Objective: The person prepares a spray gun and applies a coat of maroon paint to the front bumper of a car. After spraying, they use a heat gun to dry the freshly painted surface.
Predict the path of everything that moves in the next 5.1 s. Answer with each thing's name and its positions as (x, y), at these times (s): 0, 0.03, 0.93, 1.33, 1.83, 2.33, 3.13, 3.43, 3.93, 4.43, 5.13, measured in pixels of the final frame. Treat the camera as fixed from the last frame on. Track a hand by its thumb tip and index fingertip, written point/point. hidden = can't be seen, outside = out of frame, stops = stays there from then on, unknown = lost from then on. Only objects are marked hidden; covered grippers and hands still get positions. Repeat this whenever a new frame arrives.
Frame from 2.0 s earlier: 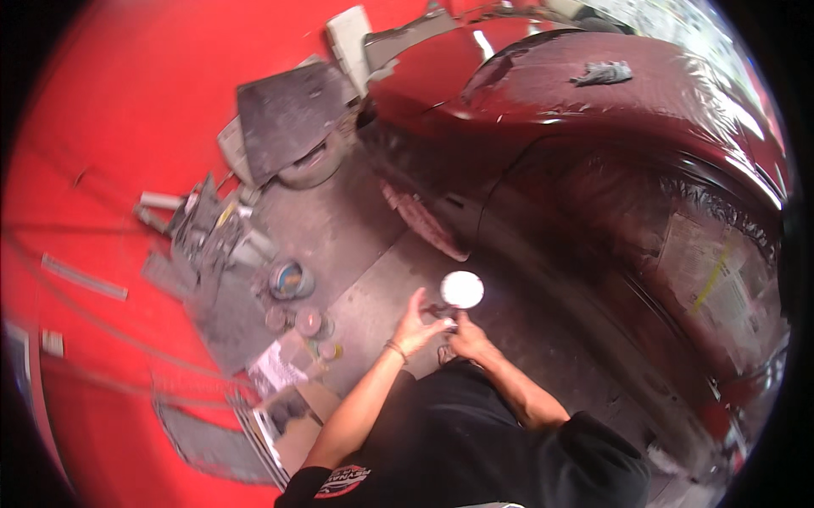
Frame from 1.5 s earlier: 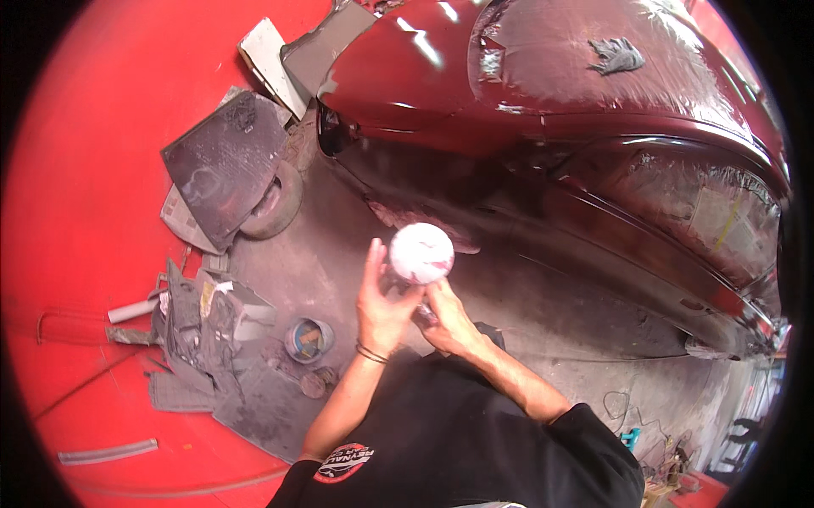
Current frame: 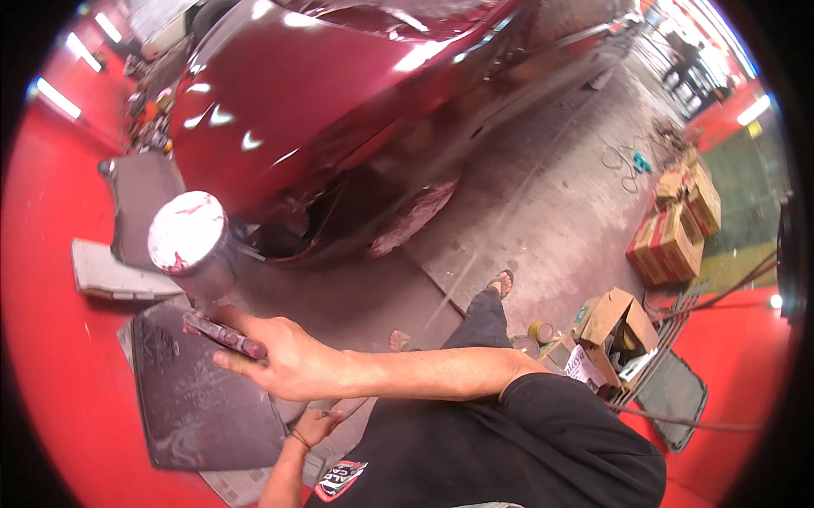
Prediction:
paint spray gun with metal cup: (206, 286) (204, 299) (262, 325) (265, 329) (276, 400) (272, 437) (262, 374) (238, 357) (246, 379) (283, 381) (305, 370)
red air hose: (350, 413) (347, 421) (410, 331) (366, 372) (358, 407) (350, 409) (340, 411) (352, 409) (359, 428) (353, 423) (350, 416)
left hand: (340, 413)/(342, 410) (337, 414)/(339, 411) (409, 359)/(405, 358) (334, 347)/(345, 325) (202, 412)/(203, 335) (272, 465)/(206, 403) (264, 410)/(222, 397) (286, 377)/(292, 350) (209, 398)/(179, 366) (349, 456)/(346, 436) outside/(367, 502)
right hand: (223, 361)/(207, 316) (225, 368)/(208, 326) (266, 341)/(280, 346) (280, 349)/(289, 344) (300, 392)/(304, 390) (320, 439)/(301, 426) (291, 398)/(286, 383) (255, 371)/(268, 371) (265, 389)/(277, 388) (303, 393)/(306, 381) (328, 386)/(319, 372)

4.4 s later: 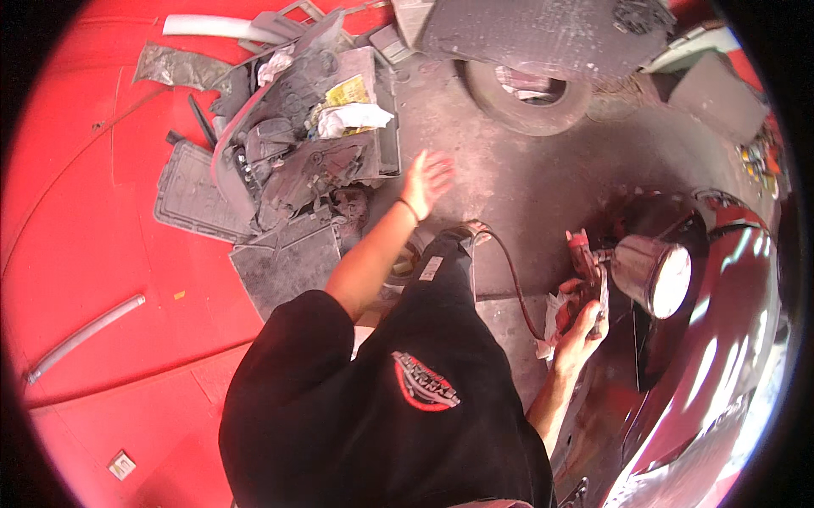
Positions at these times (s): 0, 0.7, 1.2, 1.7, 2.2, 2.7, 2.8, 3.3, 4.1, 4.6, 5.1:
paint spray gun with metal cup: (613, 271) (593, 276) (605, 251) (608, 239) (587, 209) (581, 197) (589, 204) (598, 218) (611, 268) (624, 282) (618, 280)
red air hose: (513, 279) (504, 247) (509, 215) (500, 215) (513, 214) (524, 241) (527, 244) (534, 241) (515, 253) (509, 258) (502, 255)
crumpled white rag: (275, 66) (275, 66) (285, 57) (261, 60) (361, 38) (577, 146) (580, 165) (576, 191) (376, 267) (358, 283) (302, 227)
left hand: (424, 152)/(444, 155) (328, 119)/(336, 118) (279, 71)/(269, 60) (223, 64)/(225, 62) (301, 34)/(323, 22) (573, 126)/(587, 124) (591, 123)/(607, 128) (607, 155)/(620, 171) (359, 255)/(366, 260) (353, 273)/(344, 271) (282, 219)/(268, 229)
right hand: (596, 301)/(587, 272) (569, 299)/(573, 267) (582, 271)/(586, 256) (589, 260)/(589, 245) (563, 246)/(560, 216) (556, 249)/(552, 215) (563, 256)/(557, 222) (574, 266)/(572, 238) (596, 283)/(587, 284) (615, 287)/(599, 291) (600, 289)/(591, 287)

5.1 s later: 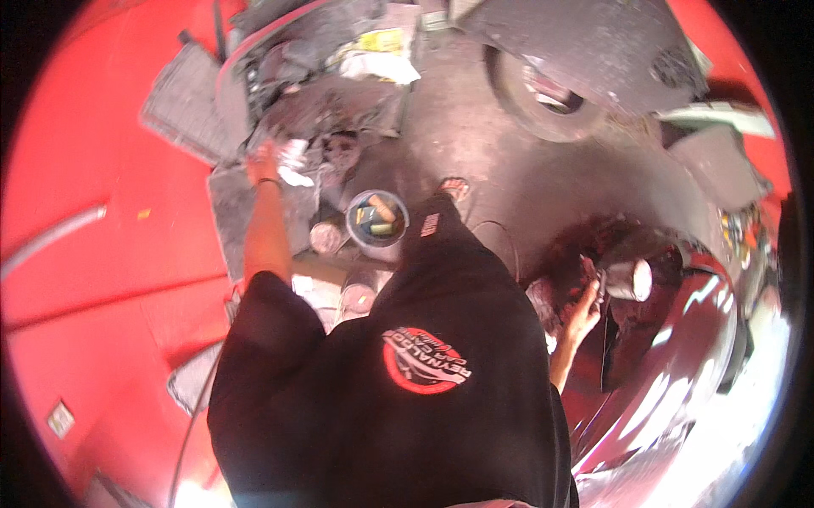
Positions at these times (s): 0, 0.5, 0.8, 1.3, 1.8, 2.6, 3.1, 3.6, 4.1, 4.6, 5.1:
paint spray gun with metal cup: (610, 279) (581, 296) (575, 314) (610, 401) (591, 470) outside outside outside (529, 490) (572, 430) (513, 491)
red air hose: (505, 232) (521, 254) (508, 266) (549, 311) (474, 367) (459, 404) (478, 381) (475, 379) (502, 326) (522, 275) (503, 336)
crumpled white rag: (294, 161) (269, 97) hidden hidden hidden hidden hidden hidden hidden hidden hidden
left hand: (276, 147)/(255, 157) (380, 164)/(372, 155) (418, 107)/(415, 101) (462, 170)/(460, 166) (465, 348)/(477, 353) (466, 328)/(471, 318) (483, 298)/(482, 295) (476, 303)/(477, 300) (479, 252)/(479, 251) (473, 226)/(472, 224) (482, 274)/(482, 271)
right hand: (594, 284)/(583, 282) (566, 292)/(549, 294) (562, 303)/(545, 299) (611, 387)/(599, 373) (591, 461)/(584, 445) outside outside/(547, 505) outside (537, 477)/(528, 464) (565, 429)/(567, 411) (513, 488)/(508, 470)

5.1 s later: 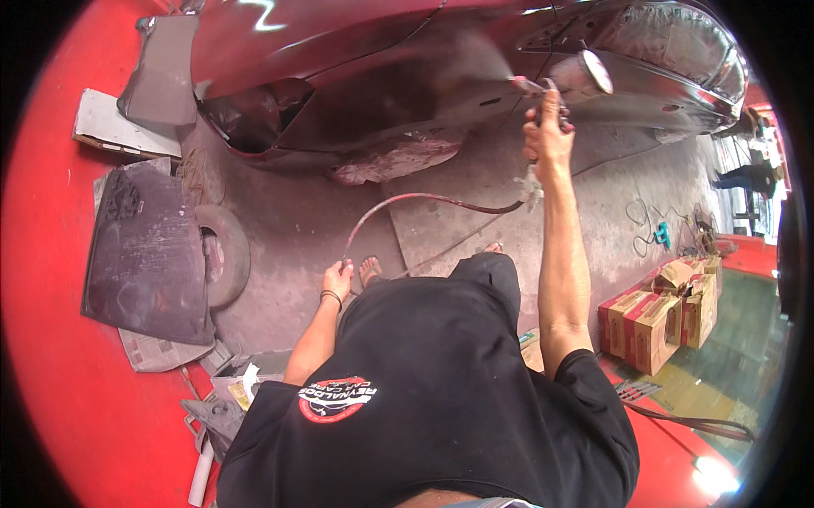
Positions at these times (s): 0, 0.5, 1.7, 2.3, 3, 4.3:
paint spray gun with metal cup: (560, 86) (561, 128) (562, 151) (357, 152) (559, 153) (412, 171)
red air hose: (407, 197) (406, 197) (436, 187) (379, 185) (435, 192) (392, 201)
left hand: (350, 266)/(350, 264) (349, 250)/(348, 243) (378, 199)/(378, 193) (362, 210)/(361, 205) (385, 205)/(387, 199) (377, 216)/(375, 213)
right hand: (551, 94)/(531, 119) (567, 131)/(535, 146) (560, 159)/(541, 158) (356, 170)/(359, 172) (561, 161)/(543, 157) (403, 194)/(402, 193)

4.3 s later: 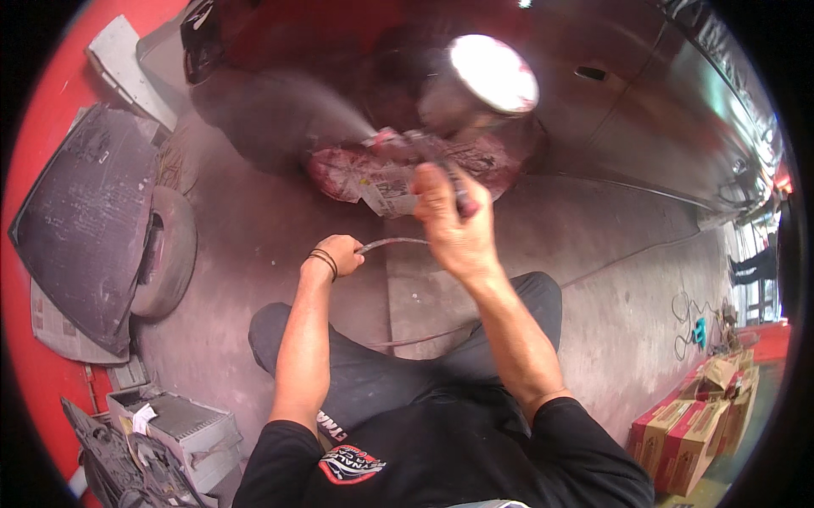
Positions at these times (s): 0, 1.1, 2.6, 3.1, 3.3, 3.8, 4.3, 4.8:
paint spray gun with metal cup: (445, 127) (438, 179) (605, 229) (612, 251) (597, 243) (661, 217) (761, 132) hidden
red air hose: (388, 241) (373, 240) (493, 247) (515, 231) (499, 212) (521, 255) (541, 253) (619, 241)
left hand: (359, 259)/(359, 255) (353, 257)/(354, 250) (417, 219)/(426, 207) (440, 189)/(459, 180) (445, 177)/(464, 172) (437, 225)/(444, 213) (441, 269)/(434, 253) (569, 288)/(551, 272)
right hand: (417, 172)/(412, 184) (433, 230)/(420, 233) (596, 246)/(579, 258) (600, 250)/(583, 253) (588, 252)/(570, 256) (660, 237)/(640, 241) unknown

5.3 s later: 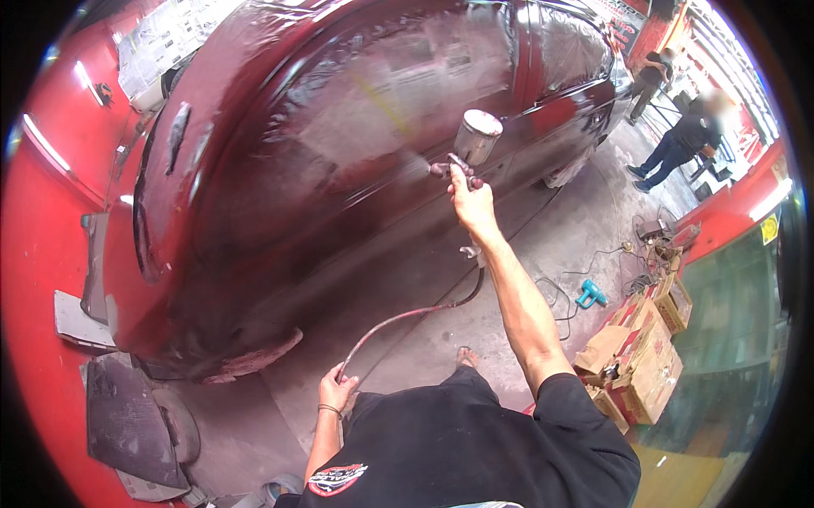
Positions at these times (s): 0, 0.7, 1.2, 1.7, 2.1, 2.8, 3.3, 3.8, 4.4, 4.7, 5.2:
paint spray gun with metal cup: (466, 155) (583, 137) (386, 195) (300, 295) (475, 189) (554, 193) (416, 237) (277, 332) (366, 282) (440, 233) (561, 187)
red air hose: (394, 319) (469, 301) (387, 363) (327, 374) (415, 302) (432, 309) (406, 324) (391, 336) (407, 327) (417, 321) (437, 311)
left hand: (356, 381)/(344, 367) (425, 380)/(421, 368) (366, 440)/(361, 434) (316, 442)/(308, 438) (373, 345)/(366, 342) (399, 330)/(393, 326) (382, 341)/(377, 337) (377, 351)/(372, 348) (384, 342)/(379, 339) (390, 335)/(385, 333) (404, 329)/(399, 326)
right hand: (451, 171)/(451, 196) (568, 141)/(564, 157) (376, 216)/(386, 226) (303, 324)/(305, 317) (474, 203)/(469, 212) (553, 195)/(543, 195) (408, 241)/(409, 241) (262, 340)/(268, 331) (362, 291)/(365, 288) (436, 238)/(432, 241) (553, 186)/(542, 189)

